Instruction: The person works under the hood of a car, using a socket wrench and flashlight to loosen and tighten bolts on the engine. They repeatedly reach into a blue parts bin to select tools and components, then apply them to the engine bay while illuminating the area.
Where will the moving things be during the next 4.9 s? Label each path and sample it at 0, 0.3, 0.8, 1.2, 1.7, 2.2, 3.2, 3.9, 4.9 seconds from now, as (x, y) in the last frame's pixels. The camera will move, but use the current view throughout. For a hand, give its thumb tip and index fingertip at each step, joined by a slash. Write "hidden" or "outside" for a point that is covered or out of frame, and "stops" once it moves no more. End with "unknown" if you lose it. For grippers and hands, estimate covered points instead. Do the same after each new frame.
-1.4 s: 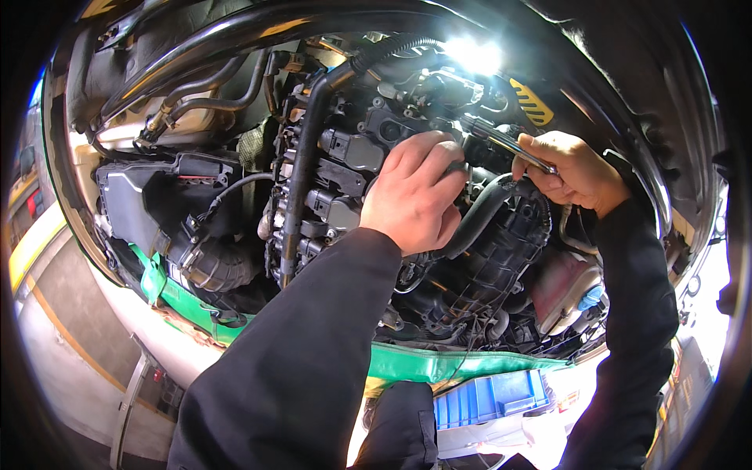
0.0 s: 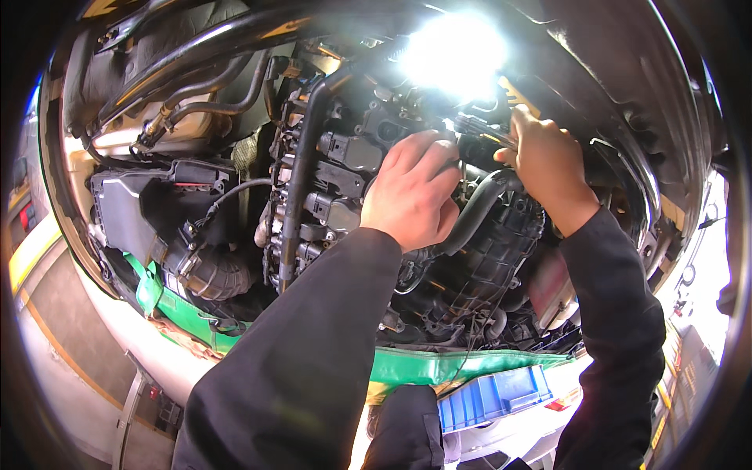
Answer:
left hand: (440, 195)/(455, 177) (438, 194)/(454, 178) (441, 195)/(449, 179) (434, 192)/(453, 178) (431, 192)/(451, 180) (433, 193)/(453, 180) (441, 139)/(411, 88) (435, 141)/(408, 94) (422, 143)/(402, 98)

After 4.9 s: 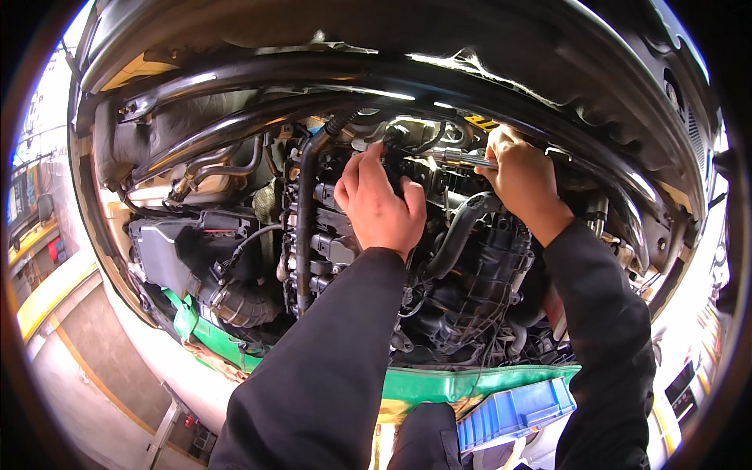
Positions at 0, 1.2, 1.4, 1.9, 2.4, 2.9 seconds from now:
right hand: (478, 170)/(489, 150) (479, 155)/(496, 141) (474, 156)/(491, 157) (481, 156)/(493, 153) (477, 149)/(494, 142) (488, 152)/(505, 155)

